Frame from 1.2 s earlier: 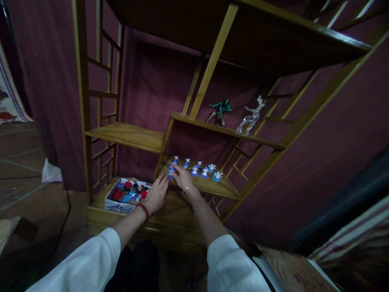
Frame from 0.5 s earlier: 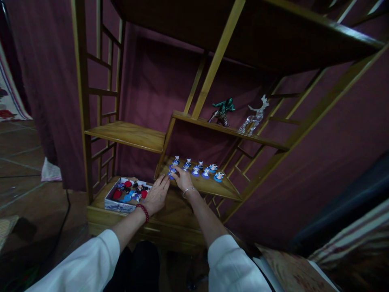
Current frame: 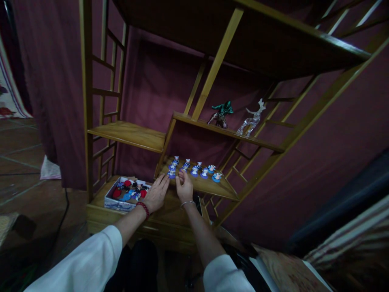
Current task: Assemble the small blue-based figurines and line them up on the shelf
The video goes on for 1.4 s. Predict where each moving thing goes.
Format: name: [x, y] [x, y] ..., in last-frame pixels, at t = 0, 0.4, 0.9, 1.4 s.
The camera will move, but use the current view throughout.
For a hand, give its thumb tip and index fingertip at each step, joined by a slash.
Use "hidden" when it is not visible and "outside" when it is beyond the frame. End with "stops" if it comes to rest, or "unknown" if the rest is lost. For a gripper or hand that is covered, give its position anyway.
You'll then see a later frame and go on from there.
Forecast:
left hand: [160, 196]/[170, 180] [160, 197]/[168, 185] [131, 211]/[136, 202] [128, 199]/[125, 203]
right hand: [178, 178]/[180, 170] [166, 197]/[166, 193] [142, 205]/[137, 204] [140, 202]/[136, 200]

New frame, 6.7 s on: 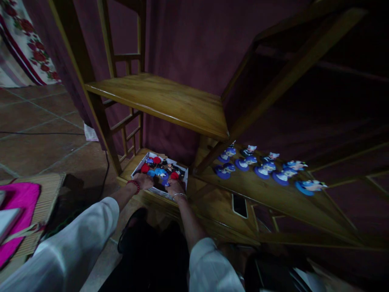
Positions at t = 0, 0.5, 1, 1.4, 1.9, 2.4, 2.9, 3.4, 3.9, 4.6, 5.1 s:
small white figurine on a blue-purple base: hidden [174, 178] [175, 179] [176, 178] [174, 179] [175, 191] [188, 225] outside hidden hidden hidden
right hand: [166, 187]/[167, 184] [173, 180]/[174, 177] [174, 180]/[174, 177] [175, 179]/[176, 175] [178, 178]/[178, 174] [183, 189]/[183, 182] [202, 233]/[200, 209] unknown

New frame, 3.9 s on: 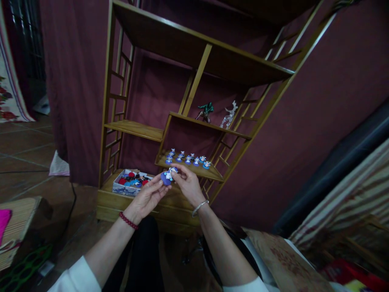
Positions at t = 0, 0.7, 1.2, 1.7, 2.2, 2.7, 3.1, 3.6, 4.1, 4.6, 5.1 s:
small white figurine on a blue-purple base: [168, 176] [176, 177] [175, 175] [173, 175] [172, 175] [171, 178] [170, 184] [168, 184] [163, 187] [162, 189] [161, 191]
left hand: [164, 182]/[166, 174] [172, 181]/[174, 176] [170, 178]/[174, 176] [169, 177]/[172, 175] [167, 177]/[171, 177] [166, 181]/[169, 181] [166, 188]/[169, 187] [163, 187]/[167, 187] [159, 190]/[163, 189] [158, 193]/[162, 192] [157, 195]/[161, 194]
right hand: [172, 172]/[170, 165] [179, 176]/[178, 167] [177, 174]/[175, 167] [176, 174]/[174, 167] [174, 175]/[172, 167] [173, 177]/[169, 171] [172, 183]/[167, 177] [170, 182]/[165, 179] [163, 185]/[158, 182] [164, 189]/[160, 184] [162, 190]/[159, 186]

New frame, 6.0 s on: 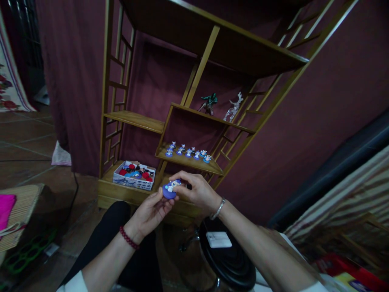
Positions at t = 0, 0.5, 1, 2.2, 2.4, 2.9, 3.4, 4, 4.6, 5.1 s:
small white figurine on a blue-purple base: [171, 189] [170, 186] [171, 181] [181, 169] [182, 170] [183, 167] [185, 160] [185, 153] stops
left hand: [164, 188]/[172, 190] [165, 186]/[170, 187] [167, 182]/[170, 183] [177, 171]/[181, 171] [178, 171]/[182, 171] [180, 170]/[182, 168] [184, 165]/[187, 160] [185, 159]/[186, 153] [185, 160]/[185, 154] [180, 165]/[187, 158]
right hand: [173, 187]/[170, 181] [173, 183]/[169, 179] [173, 178]/[169, 175] [184, 169]/[181, 160] [184, 168]/[181, 161] [185, 167]/[182, 160] [186, 161]/[183, 156] [186, 154]/[183, 149] stops

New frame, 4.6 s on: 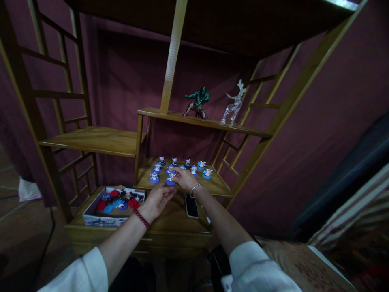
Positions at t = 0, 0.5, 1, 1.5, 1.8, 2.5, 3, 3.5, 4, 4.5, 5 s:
left hand: [172, 191]/[171, 183] [166, 200]/[175, 186] [166, 201]/[174, 187] [163, 200]/[172, 186] [163, 199]/[171, 187] [164, 198]/[170, 188] [164, 199]/[170, 189] stops
right hand: [172, 179]/[169, 172] [171, 179]/[168, 173] [170, 178]/[168, 173] [169, 179]/[167, 173] [170, 179]/[167, 173] [170, 180]/[171, 169] [176, 176]/[173, 176] [176, 169]/[171, 173] [174, 170]/[169, 172] [175, 169]/[169, 174] [171, 180]/[171, 173]

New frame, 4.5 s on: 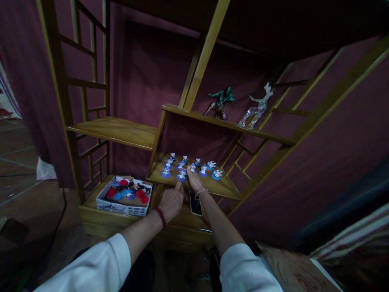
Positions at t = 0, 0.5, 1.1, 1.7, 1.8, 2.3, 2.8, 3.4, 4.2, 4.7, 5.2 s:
left hand: [176, 195]/[182, 186] [176, 196]/[182, 185] [177, 197]/[181, 183] [175, 198]/[181, 182] [174, 198]/[180, 181] [173, 200]/[181, 183] [173, 201]/[181, 183] [173, 201]/[181, 183] [173, 202]/[182, 184] [174, 203]/[182, 184] [175, 214]/[185, 195]
right hand: [188, 167]/[180, 171] [182, 177]/[182, 170] [180, 175]/[179, 168] [180, 176]/[181, 168] [180, 176]/[181, 168] [182, 177]/[180, 170] [181, 177]/[179, 172] [182, 176]/[181, 169] [181, 176]/[180, 173] [186, 178]/[186, 170] [189, 191]/[188, 185]

